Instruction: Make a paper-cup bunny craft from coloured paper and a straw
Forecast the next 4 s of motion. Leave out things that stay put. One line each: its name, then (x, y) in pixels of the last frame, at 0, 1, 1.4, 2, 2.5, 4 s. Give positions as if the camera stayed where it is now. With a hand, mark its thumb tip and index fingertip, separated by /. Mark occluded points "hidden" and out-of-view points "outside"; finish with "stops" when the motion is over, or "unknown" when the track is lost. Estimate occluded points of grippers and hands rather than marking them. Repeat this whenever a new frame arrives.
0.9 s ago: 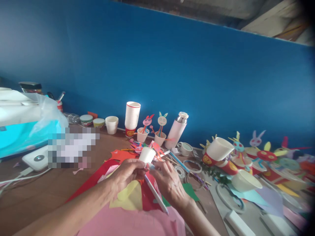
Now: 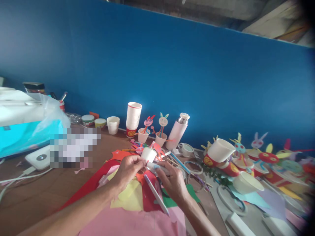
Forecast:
left hand: (148, 161)/(148, 164) (149, 165)/(151, 167) (148, 164)/(150, 167) (148, 164)/(150, 168) (148, 165)/(151, 167) (150, 166)/(151, 170)
right hand: (158, 169)/(156, 167) (160, 165)/(161, 179) (160, 164)/(162, 176) (159, 165)/(159, 175) (160, 163)/(159, 181) (159, 165)/(159, 180)

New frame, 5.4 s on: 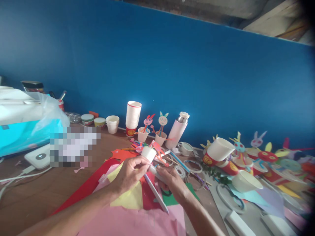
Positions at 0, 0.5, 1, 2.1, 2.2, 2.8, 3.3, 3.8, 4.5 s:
left hand: (149, 165)/(151, 169) (149, 165)/(151, 169) (149, 164)/(150, 169) (149, 167)/(152, 169) (149, 167)/(152, 170) (149, 166)/(152, 170) (149, 167)/(152, 170) (147, 161)/(150, 164) (148, 159)/(148, 162)
right hand: (158, 165)/(157, 182) (156, 169)/(157, 176) (157, 167)/(158, 177) (157, 166)/(156, 182) (157, 166)/(155, 182) (157, 171)/(160, 179) (157, 168)/(156, 181) (158, 168)/(154, 183) (158, 174)/(153, 176)

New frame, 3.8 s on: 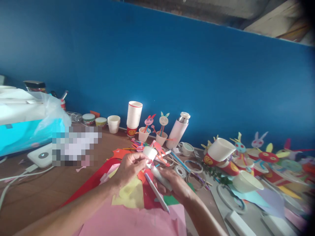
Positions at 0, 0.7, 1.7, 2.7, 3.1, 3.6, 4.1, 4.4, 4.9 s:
white and blue glue stick: (159, 176) (157, 173) (159, 169) (151, 163) (151, 165) stops
right hand: (159, 167)/(155, 183) (159, 173)/(154, 176) (160, 170)/(158, 165) (158, 164)/(149, 172) (154, 169)/(151, 175) (156, 168)/(149, 174) (156, 167)/(148, 174) (155, 170)/(151, 174) (157, 167)/(150, 173)

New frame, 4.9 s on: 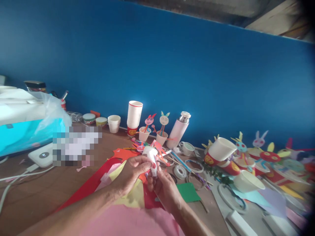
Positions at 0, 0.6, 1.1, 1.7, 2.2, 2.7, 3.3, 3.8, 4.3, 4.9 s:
white and blue glue stick: (153, 166) (162, 160) (158, 165) (158, 165) (158, 166) (158, 165) (161, 162) (157, 165) stops
left hand: (153, 164)/(154, 166) (148, 157)/(148, 159) (146, 158)/(148, 160) (149, 158)/(149, 160) (149, 158)/(150, 161) (149, 160)/(150, 163) (148, 157)/(149, 160) (146, 156)/(148, 158) (147, 159)/(150, 160) (148, 160)/(151, 162)
right hand: (157, 167)/(151, 172) (162, 166)/(161, 165) (157, 169)/(160, 167) (159, 170)/(161, 166) (160, 169)/(160, 167) (159, 170)/(161, 166) (161, 165)/(163, 164) (157, 169)/(159, 169) stops

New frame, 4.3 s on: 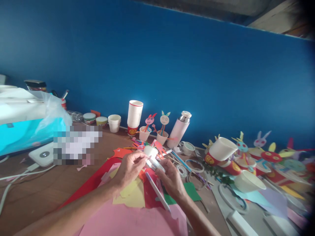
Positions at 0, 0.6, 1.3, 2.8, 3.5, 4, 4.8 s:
white and blue glue stick: (157, 165) (158, 165) (157, 165) (157, 163) (161, 162) (170, 160) hidden
left hand: (147, 158)/(150, 160) (148, 159)/(151, 161) (148, 159)/(151, 162) (147, 164)/(151, 167) (147, 153)/(146, 157) stops
right hand: (157, 169)/(160, 170) (158, 168)/(158, 168) (158, 167)/(158, 168) (160, 164)/(160, 172) (164, 160)/(162, 172) (175, 163)/(175, 167) (182, 182)/(182, 182)

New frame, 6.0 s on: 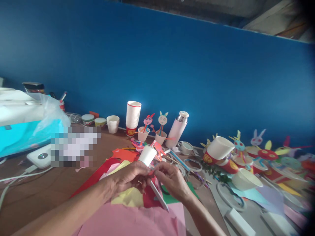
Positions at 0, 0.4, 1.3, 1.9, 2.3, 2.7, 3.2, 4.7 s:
small pink paper cutout: (152, 172) (153, 169) (164, 160) (163, 156) (141, 140) (137, 139) (134, 139) (136, 142)
left hand: (152, 172)/(152, 176) (132, 152)/(134, 150) (136, 144)/(134, 144) (138, 143)/(137, 142) (140, 143)/(138, 142) (139, 143)/(137, 140) (139, 141)/(138, 140) (137, 140)/(137, 142)
right hand: (156, 171)/(154, 174) (156, 169)/(158, 174) (166, 160)/(167, 165) (166, 153)/(165, 158) (146, 139)/(145, 144) (142, 137)/(141, 141) (139, 138)/(139, 141) (139, 141)/(139, 142)

